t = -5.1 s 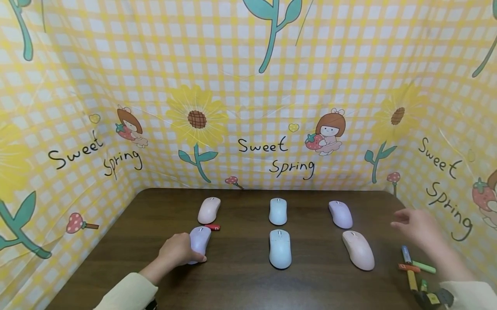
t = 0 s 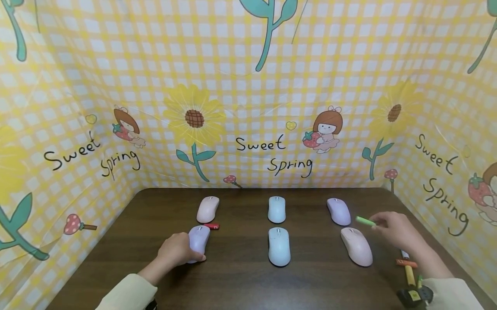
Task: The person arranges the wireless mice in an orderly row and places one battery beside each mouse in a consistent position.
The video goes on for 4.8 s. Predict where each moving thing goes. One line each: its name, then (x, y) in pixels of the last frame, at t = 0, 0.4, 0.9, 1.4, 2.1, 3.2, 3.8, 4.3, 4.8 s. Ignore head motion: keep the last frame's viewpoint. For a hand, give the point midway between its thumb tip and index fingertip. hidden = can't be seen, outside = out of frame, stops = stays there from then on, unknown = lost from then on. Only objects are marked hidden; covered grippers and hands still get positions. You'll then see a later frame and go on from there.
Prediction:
light green battery: (366, 221) (352, 219) (333, 217) (321, 219) (307, 222) (290, 223) (287, 225) stops
right hand: (361, 225) (346, 222) (328, 220) (315, 220) (302, 222) (285, 224) (281, 225) stops

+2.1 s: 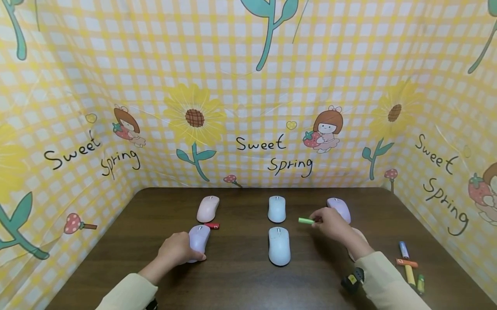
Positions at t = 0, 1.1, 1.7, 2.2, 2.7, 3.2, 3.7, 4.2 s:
light green battery: (307, 221) (290, 223) (287, 224) stops
right hand: (302, 222) (285, 223) (282, 225) stops

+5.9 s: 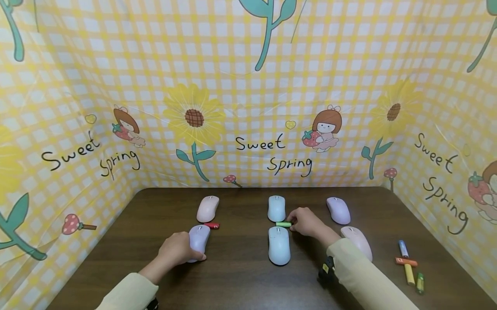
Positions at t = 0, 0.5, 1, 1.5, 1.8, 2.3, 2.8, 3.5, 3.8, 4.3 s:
right hand: (280, 225) (285, 224) (292, 216) (304, 212) (310, 211) (324, 211) (336, 212) (348, 215) (356, 217) (371, 222)

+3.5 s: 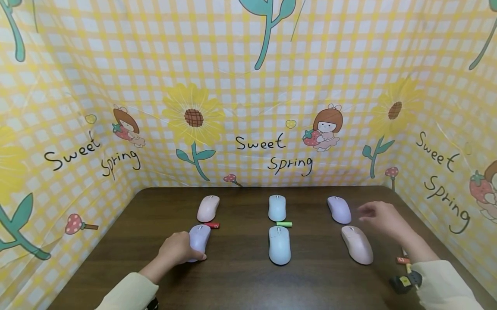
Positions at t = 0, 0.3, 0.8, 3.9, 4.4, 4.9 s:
blue battery: (404, 247) (404, 247) (404, 247) hidden (404, 236) (401, 229)
right hand: (349, 215) (357, 217) (372, 221) unknown

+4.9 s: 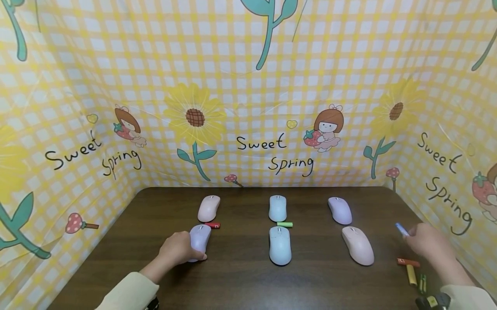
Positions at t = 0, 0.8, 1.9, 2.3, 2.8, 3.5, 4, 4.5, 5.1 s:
blue battery: (402, 230) (392, 217) (365, 215) (360, 219) (357, 223) (353, 225) stops
right hand: (398, 238) (386, 221) (361, 216) (355, 219) (352, 223) (349, 225) stops

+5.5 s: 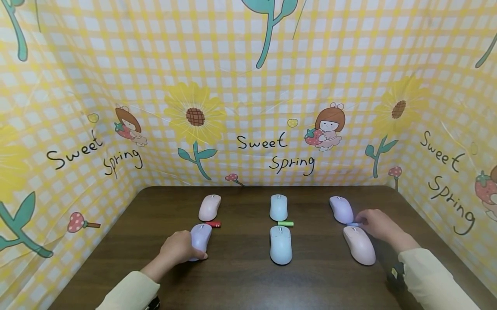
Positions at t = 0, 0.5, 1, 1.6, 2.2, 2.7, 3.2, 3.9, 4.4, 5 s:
right hand: (348, 224) (351, 224) (361, 221) (377, 224) (394, 232) (401, 241) (401, 252) (402, 258) stops

